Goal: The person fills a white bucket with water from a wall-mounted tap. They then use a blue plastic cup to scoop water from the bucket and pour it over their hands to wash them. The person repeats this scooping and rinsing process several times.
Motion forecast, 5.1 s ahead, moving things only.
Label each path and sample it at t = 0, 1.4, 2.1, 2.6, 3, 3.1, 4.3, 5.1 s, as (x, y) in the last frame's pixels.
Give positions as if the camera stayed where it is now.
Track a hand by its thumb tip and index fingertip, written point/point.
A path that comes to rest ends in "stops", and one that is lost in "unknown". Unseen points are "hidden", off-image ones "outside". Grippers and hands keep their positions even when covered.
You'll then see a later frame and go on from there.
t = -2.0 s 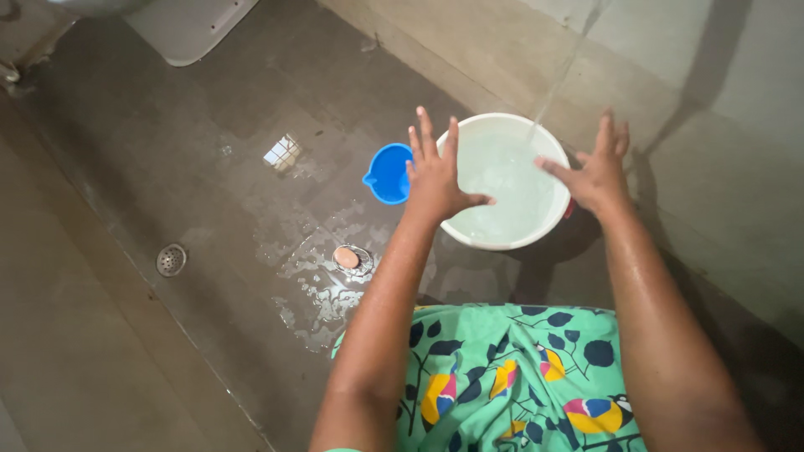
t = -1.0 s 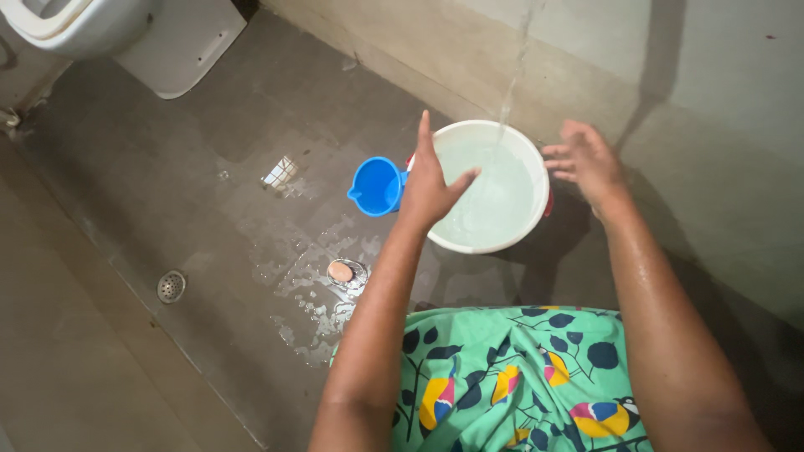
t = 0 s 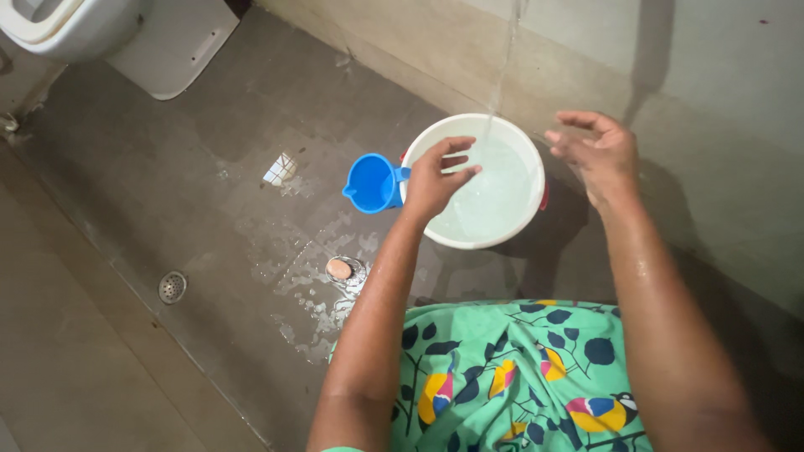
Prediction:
blue plastic mug: (372, 183) (372, 183) (364, 186) (463, 191) (464, 213) (466, 213) (657, 206) outside
left hand: (478, 175)/(469, 144) (468, 173)/(417, 117) (434, 160)/(396, 122) (421, 153)/(391, 125) (452, 193)/(439, 161) (456, 193)/(442, 158) (557, 177)/(542, 153) outside
right hand: (551, 142)/(558, 121) (514, 181)/(527, 148) (381, 199)/(374, 169) (476, 167)/(486, 173) (467, 216)/(468, 205) (466, 219)/(467, 210) (662, 188)/(655, 168) outside

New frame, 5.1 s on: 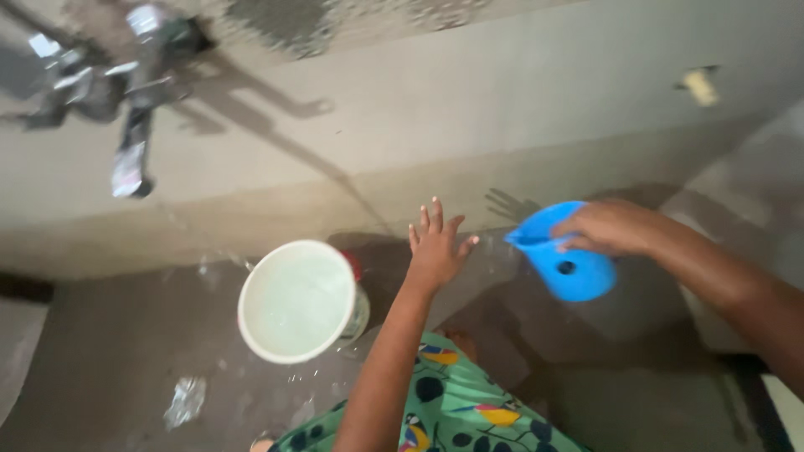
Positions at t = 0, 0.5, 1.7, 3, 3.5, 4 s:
blue plastic mug: (567, 251) (739, 125) (726, 325) (597, 319) (617, 210) (721, 161)
left hand: (475, 242)/(459, 216) (496, 245)/(484, 216) (495, 260)/(488, 229) (490, 275)/(493, 248) (489, 252)/(488, 227) (483, 252)/(483, 226)
right hand: (562, 247)/(551, 238) (741, 153)/(750, 138) (735, 301)/(739, 292) (589, 329)/(587, 322) (661, 205)/(643, 198) (760, 191)/(721, 176)

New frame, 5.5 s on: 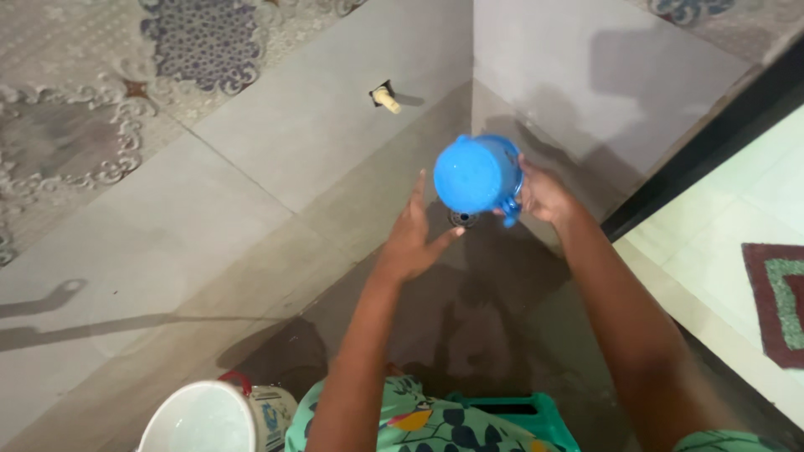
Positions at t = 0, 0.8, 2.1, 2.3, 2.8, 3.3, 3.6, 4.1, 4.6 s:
blue plastic mug: (479, 176) (362, 251) outside outside outside stops
left hand: (463, 233)/(416, 173) (361, 315)/(318, 281) outside outside outside outside outside outside outside
right hand: (522, 154)/(498, 165) (391, 239)/(394, 224) outside (233, 447)/(223, 433) (226, 443)/(198, 389) (221, 422)/(203, 371) (220, 433)/(182, 391) (214, 443)/(181, 407) (210, 446)/(173, 396)

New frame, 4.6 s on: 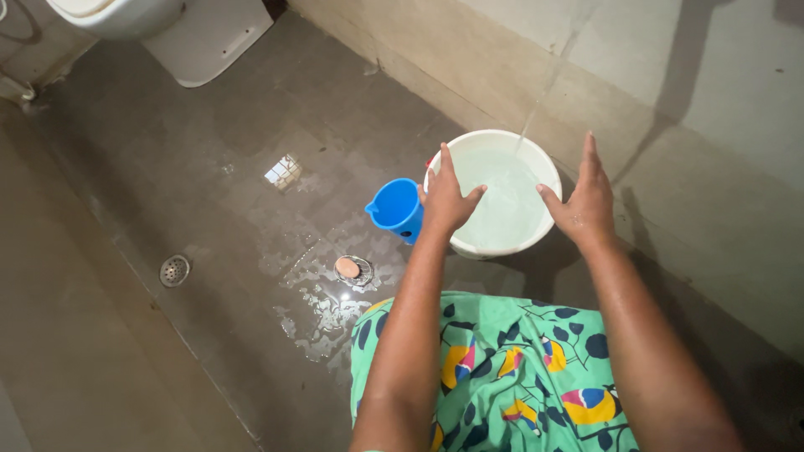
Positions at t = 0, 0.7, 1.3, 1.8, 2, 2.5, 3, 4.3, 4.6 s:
left hand: (486, 190)/(440, 144) (485, 191)/(436, 140) (484, 189)/(446, 140) (503, 189)/(445, 133) (500, 169)/(432, 129) (505, 191)/(446, 127) (495, 193)/(471, 153) (496, 196)/(457, 136) (495, 197)/(455, 136)
right hand: (541, 189)/(597, 134) (547, 187)/(606, 131) (545, 185)/(587, 132) (527, 185)/(611, 129) (537, 172)/(610, 124) (528, 187)/(606, 125) (539, 184)/(607, 125) (537, 177)/(594, 121) (528, 195)/(580, 134)

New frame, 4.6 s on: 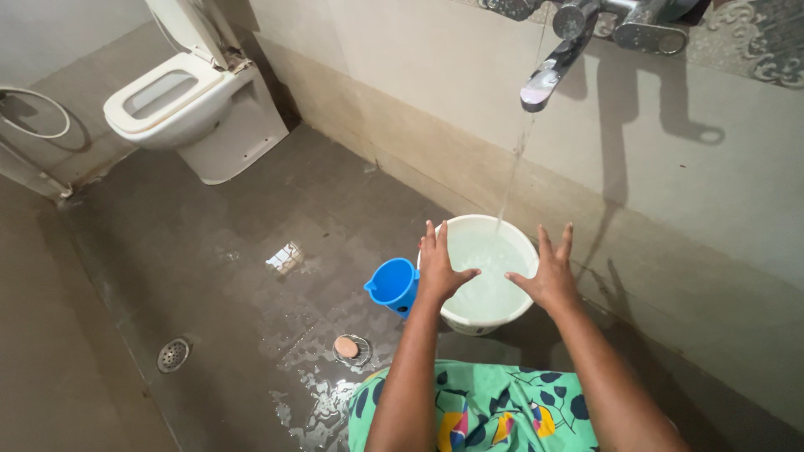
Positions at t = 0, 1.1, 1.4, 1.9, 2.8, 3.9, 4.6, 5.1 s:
left hand: (479, 275)/(442, 222) (475, 269)/(445, 228) (481, 278)/(460, 240) (483, 280)/(454, 233) (478, 268)/(455, 231) (473, 270)/(446, 236) stops
right hand: (508, 273)/(546, 221) (522, 260)/(564, 219) (521, 265)/(557, 224) (520, 263)/(561, 220) (531, 251)/(560, 218) (533, 254)/(553, 224) (532, 257)/(566, 219) (529, 257)/(569, 218)

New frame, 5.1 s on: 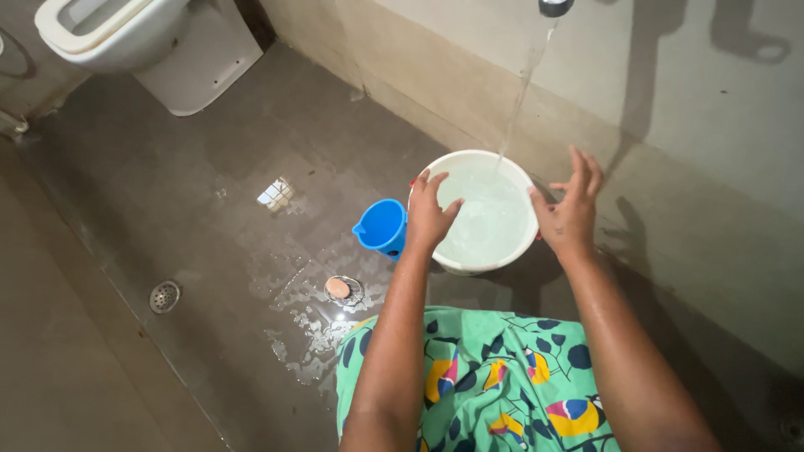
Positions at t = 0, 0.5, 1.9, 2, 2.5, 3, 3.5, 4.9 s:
left hand: (463, 202)/(441, 170) (471, 193)/(439, 161) (436, 192)/(433, 175) (435, 192)/(431, 172) (445, 189)/(408, 159) (445, 186)/(433, 172) (430, 188)/(423, 174) (456, 192)/(424, 149)
right hand: (529, 194)/(576, 149) (539, 185)/(584, 144) (550, 186)/(562, 172) (546, 187)/(571, 163) (523, 198)/(570, 151) (531, 194)/(562, 161) (544, 201)/(551, 190) (531, 191)/(591, 147)

